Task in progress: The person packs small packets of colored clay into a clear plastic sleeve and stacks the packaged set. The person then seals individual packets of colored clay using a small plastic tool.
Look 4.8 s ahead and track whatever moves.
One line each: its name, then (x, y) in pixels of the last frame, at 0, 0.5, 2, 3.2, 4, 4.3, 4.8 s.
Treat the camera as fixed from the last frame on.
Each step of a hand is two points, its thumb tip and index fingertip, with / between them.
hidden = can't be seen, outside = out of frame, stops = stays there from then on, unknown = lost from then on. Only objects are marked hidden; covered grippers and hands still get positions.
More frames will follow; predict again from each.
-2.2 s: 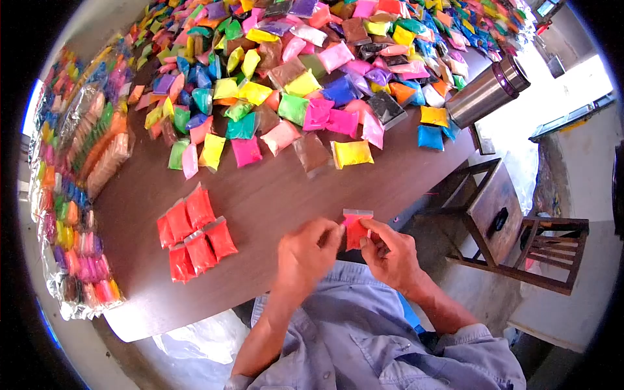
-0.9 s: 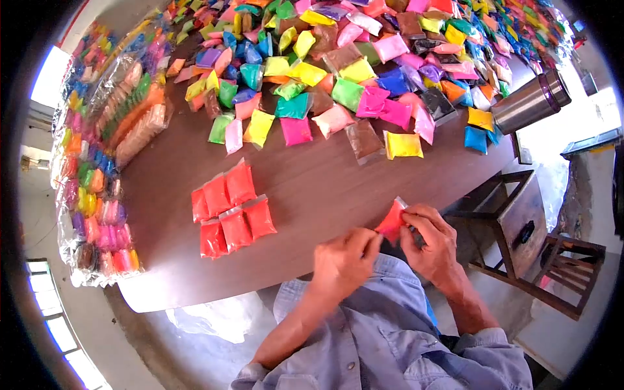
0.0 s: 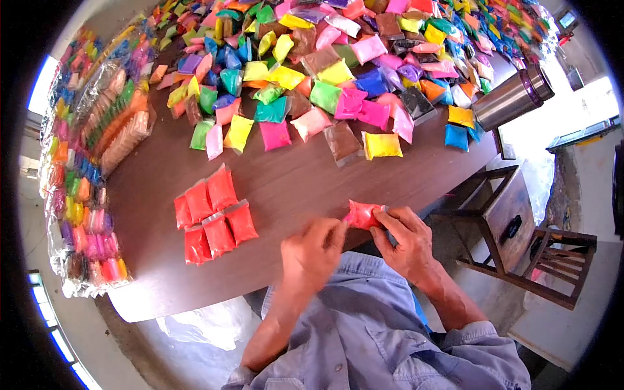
pink plastic tool: (347, 219) (346, 213) (350, 201) (352, 194) (340, 197) (326, 216) (332, 222)
left hand: (339, 225)/(334, 227) (341, 223)/(336, 227) (341, 209)/(334, 211) (339, 201)/(334, 197) (332, 205)/(327, 205) (320, 225)/(314, 227) (324, 231)/(318, 232)
right hand: (376, 229)/(378, 211) (371, 229)/(376, 215) (370, 229)/(377, 215) (371, 226)/(376, 210) (374, 224)/(377, 208) (373, 225)/(378, 207) (382, 231)/(371, 241)

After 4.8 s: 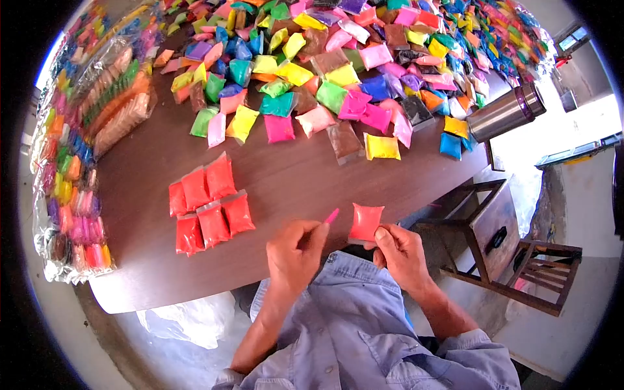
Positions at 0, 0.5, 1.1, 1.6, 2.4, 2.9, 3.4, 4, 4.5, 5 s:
red clay packet: (366, 223) (358, 233) (357, 231) (356, 234) (355, 233) (356, 219) (352, 220) stops
pink plastic tool: (331, 216) (357, 231) (366, 232) (362, 225) (352, 222) (335, 210) (345, 209) (332, 202) (328, 208) (303, 223)
left hand: (323, 225)/(318, 226) (348, 239)/(343, 239) (359, 241)/(355, 241) (354, 230)/(347, 232) (345, 227)/(339, 227) (331, 218)/(324, 221) (337, 217)/(332, 220) (327, 211)/(322, 216) (319, 217)/(313, 221) (296, 233)/(292, 236)
right hand: (380, 229)/(367, 239) (363, 246)/(356, 251) (363, 244)/(358, 253) (361, 246)/(360, 253) (361, 243)/(363, 246) (374, 219)/(378, 219) (369, 227)/(371, 222) (370, 223)/(372, 220) (371, 217)/(374, 219) (367, 213)/(370, 212)

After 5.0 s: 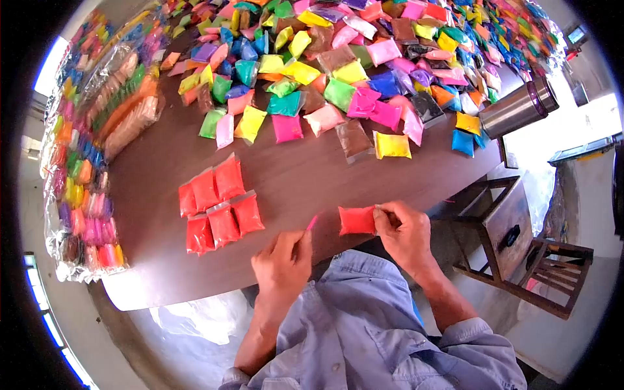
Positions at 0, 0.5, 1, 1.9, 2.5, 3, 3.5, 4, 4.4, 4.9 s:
red clay packet: (358, 220) (356, 218) (359, 218) (354, 219) (266, 217) (237, 213) (237, 217) stops
pink plastic tool: (312, 223) (167, 243) (160, 241) (161, 240) (161, 240) (159, 240) (161, 239) (175, 254) stops
left hand: (305, 233)/(300, 236) (168, 253)/(173, 260) (160, 250)/(165, 254) (160, 249)/(165, 253) (159, 248)/(163, 253) (157, 249)/(162, 254) (160, 249)/(162, 253) (161, 276)/(158, 276) (194, 329)/(195, 328) (202, 314)/(197, 315)
right hand: (377, 213)/(380, 212) (349, 254)/(355, 221) (358, 249)/(357, 221) (343, 237)/(351, 209) (270, 237)/(253, 224) (239, 228)/(223, 219) (243, 237)/(225, 227) (295, 246)/(286, 229) (299, 239)/(292, 226) (299, 238)/(295, 224)

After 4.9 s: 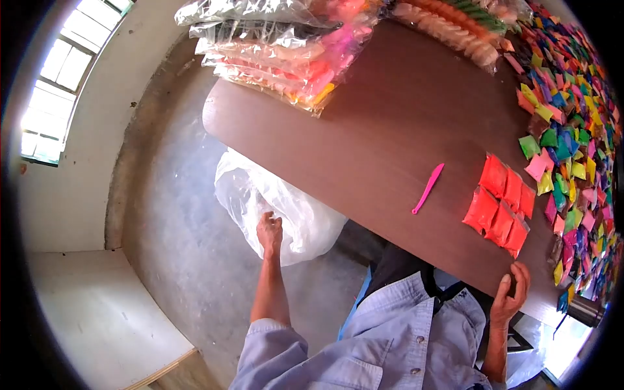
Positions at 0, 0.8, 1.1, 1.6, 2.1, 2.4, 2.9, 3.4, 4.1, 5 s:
clear plastic sleeve: (273, 210) (215, 229) (474, 260) (527, 283) (547, 286) (540, 294) (542, 302) (528, 302) (570, 306) (561, 268)
left hand: (278, 218)/(269, 212) (187, 261)/(178, 247) (404, 303)/(403, 290) (500, 308)/(499, 301) (507, 323)/(514, 323) (492, 326)/(502, 326) (492, 337)/(514, 334) (498, 350)/(509, 342) unknown
right hand: (507, 278)/(513, 267) (508, 296)/(508, 286) (479, 298)/(491, 251) (532, 314)/(547, 271) (569, 286)/(573, 277) (573, 284)/(575, 278) (569, 277)/(570, 272) (557, 273)/(551, 269) (550, 322)/(560, 302) (564, 291)/(557, 286)

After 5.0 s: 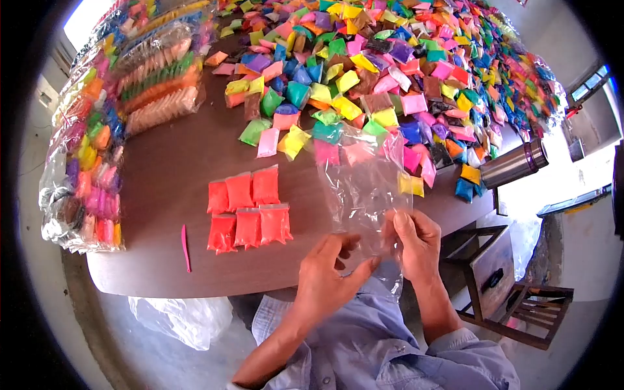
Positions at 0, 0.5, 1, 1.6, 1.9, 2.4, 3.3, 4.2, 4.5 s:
red clay packet: (274, 223) (274, 223) (274, 223) (274, 223) (274, 223) (274, 223) (279, 221) (327, 207) (329, 215)
clear plastic sleeve: (366, 200) (355, 198) (337, 193) (339, 182) (344, 185) (348, 185) (335, 190) stops
left hand: (373, 260)/(356, 240) (372, 277)/(363, 278) (362, 241)/(357, 240) (363, 222)/(372, 222) (368, 237)/(370, 222) (370, 243)/(362, 210) (283, 224)/(279, 202) (334, 211)/(319, 213) (333, 221)/(320, 222)
right hand: (397, 215)/(385, 216) (385, 203)/(381, 196) (391, 218)/(396, 198) (363, 252)/(388, 213) (375, 240)/(392, 208) (385, 237)/(398, 209) (372, 241)/(390, 213) stops

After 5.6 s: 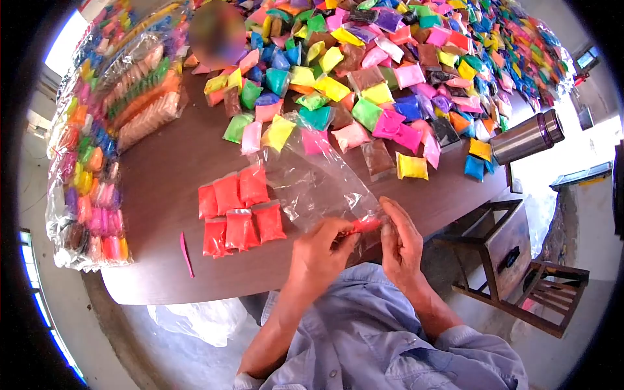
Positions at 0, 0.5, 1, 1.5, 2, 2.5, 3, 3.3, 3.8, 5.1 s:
clear plastic sleeve: (320, 183) (317, 182) (325, 178) (323, 185) (326, 183) (323, 183) (327, 183) (331, 179) (330, 174) (326, 179)
red clay packet: (270, 222) (270, 222) (270, 222) (270, 222) (278, 219) (278, 228) (306, 211) (342, 204) (371, 205) (364, 213)
left hand: (354, 236)/(348, 226) (360, 238)/(357, 229) (367, 238)/(366, 226) (276, 222)/(270, 218) (282, 228)/(275, 207) (271, 231)/(263, 210) (286, 225)/(273, 219) (323, 217)/(316, 211) (345, 223)/(344, 212) (261, 225)/(251, 213)

